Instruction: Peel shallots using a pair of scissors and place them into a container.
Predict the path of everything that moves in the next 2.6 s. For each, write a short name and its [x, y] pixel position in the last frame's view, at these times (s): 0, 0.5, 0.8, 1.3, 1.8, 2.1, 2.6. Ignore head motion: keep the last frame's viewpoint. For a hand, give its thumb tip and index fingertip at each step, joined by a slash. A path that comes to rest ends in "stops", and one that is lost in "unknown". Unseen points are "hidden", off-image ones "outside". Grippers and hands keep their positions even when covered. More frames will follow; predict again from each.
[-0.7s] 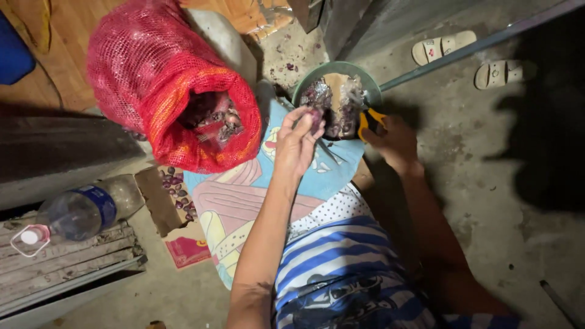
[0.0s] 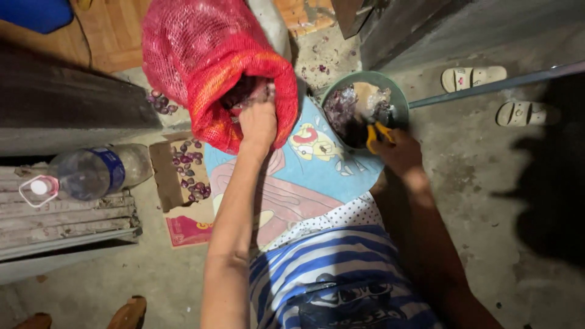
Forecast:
yellow-handled scissors: [373, 129] [372, 118] [359, 123] [339, 146] [354, 152] [365, 151] [389, 161]
purple shallot: hidden hidden [257, 111] [310, 126] [337, 132] [350, 131] [356, 126]
left hand: [267, 104]/[271, 89] [263, 116]/[261, 100] [262, 116]/[257, 103] [313, 137]/[308, 115] [334, 140]/[336, 124] [353, 139]/[354, 123] [349, 127]/[353, 114]
right hand: [374, 141]/[383, 137] [367, 144]/[389, 129] [364, 149]/[380, 132] [348, 175]/[356, 149] [359, 178]/[359, 170] [368, 179]/[363, 182] [386, 181]/[384, 170]

